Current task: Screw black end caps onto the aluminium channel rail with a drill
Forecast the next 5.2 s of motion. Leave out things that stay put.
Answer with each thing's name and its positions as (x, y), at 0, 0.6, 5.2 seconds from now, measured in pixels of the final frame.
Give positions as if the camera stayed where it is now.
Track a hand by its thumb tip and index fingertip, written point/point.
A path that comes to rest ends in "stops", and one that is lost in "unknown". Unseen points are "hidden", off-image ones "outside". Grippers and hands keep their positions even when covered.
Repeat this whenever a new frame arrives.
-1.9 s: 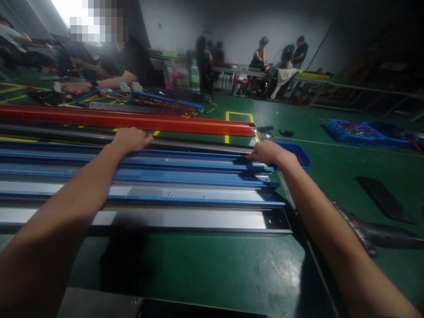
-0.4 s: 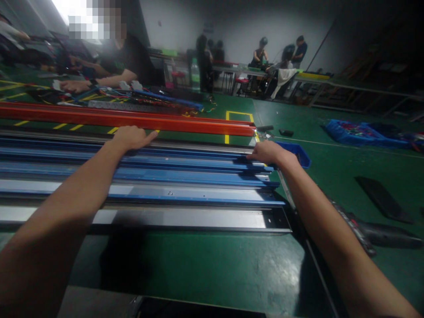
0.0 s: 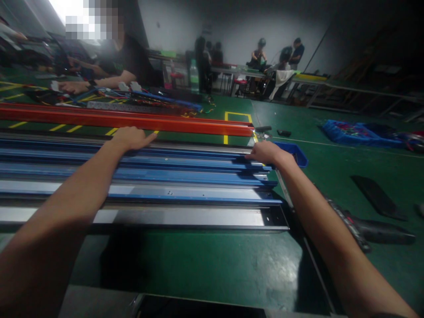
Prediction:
black aluminium channel rail: (146, 216) (146, 216) (161, 130)
right hand: (246, 157)/(255, 159) (251, 161)/(249, 153) (262, 138)/(261, 136)

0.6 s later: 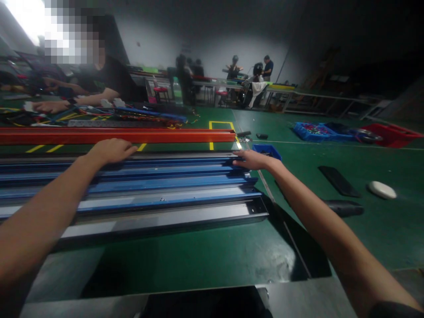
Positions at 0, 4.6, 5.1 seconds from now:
black aluminium channel rail: (139, 223) (149, 141) (147, 143)
right hand: (234, 162)/(233, 155) (241, 141)/(241, 139) (237, 140)/(238, 140)

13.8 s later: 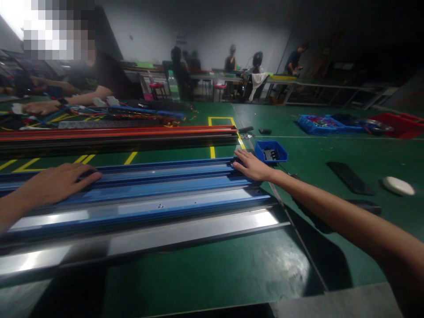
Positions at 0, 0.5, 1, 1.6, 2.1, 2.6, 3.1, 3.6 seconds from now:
blue aluminium channel rail: (129, 173) (130, 172) (130, 169) (129, 165) (132, 160) (133, 157) (130, 156) (135, 152)
right hand: (232, 164)/(232, 152) (229, 163)/(231, 150) (227, 163)/(231, 147) (225, 160)/(229, 143) (223, 157)/(228, 140) (222, 154)/(228, 136) unknown

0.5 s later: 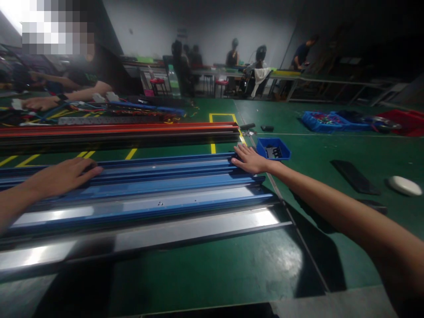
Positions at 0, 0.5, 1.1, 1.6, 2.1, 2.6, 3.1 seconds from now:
blue aluminium channel rail: (129, 170) (129, 166) (129, 162) (132, 157) (133, 154) (130, 154) (134, 149)
left hand: (100, 170)/(95, 170) (102, 169)/(98, 168) (104, 167)/(100, 164) (109, 159)/(102, 156) (111, 157)/(105, 153) (113, 155)/(107, 150) (116, 151)/(109, 147)
right hand: (229, 161)/(232, 148) (227, 160)/(232, 145) (225, 158)/(230, 140) (224, 155)/(229, 137) (223, 151)/(229, 133) unknown

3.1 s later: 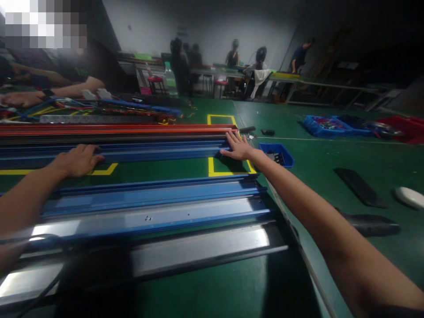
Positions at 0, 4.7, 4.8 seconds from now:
blue aluminium channel rail: (129, 194) (126, 164) (128, 163)
right hand: (219, 151)/(225, 133) (220, 148)/(222, 139) (224, 156)/(224, 149)

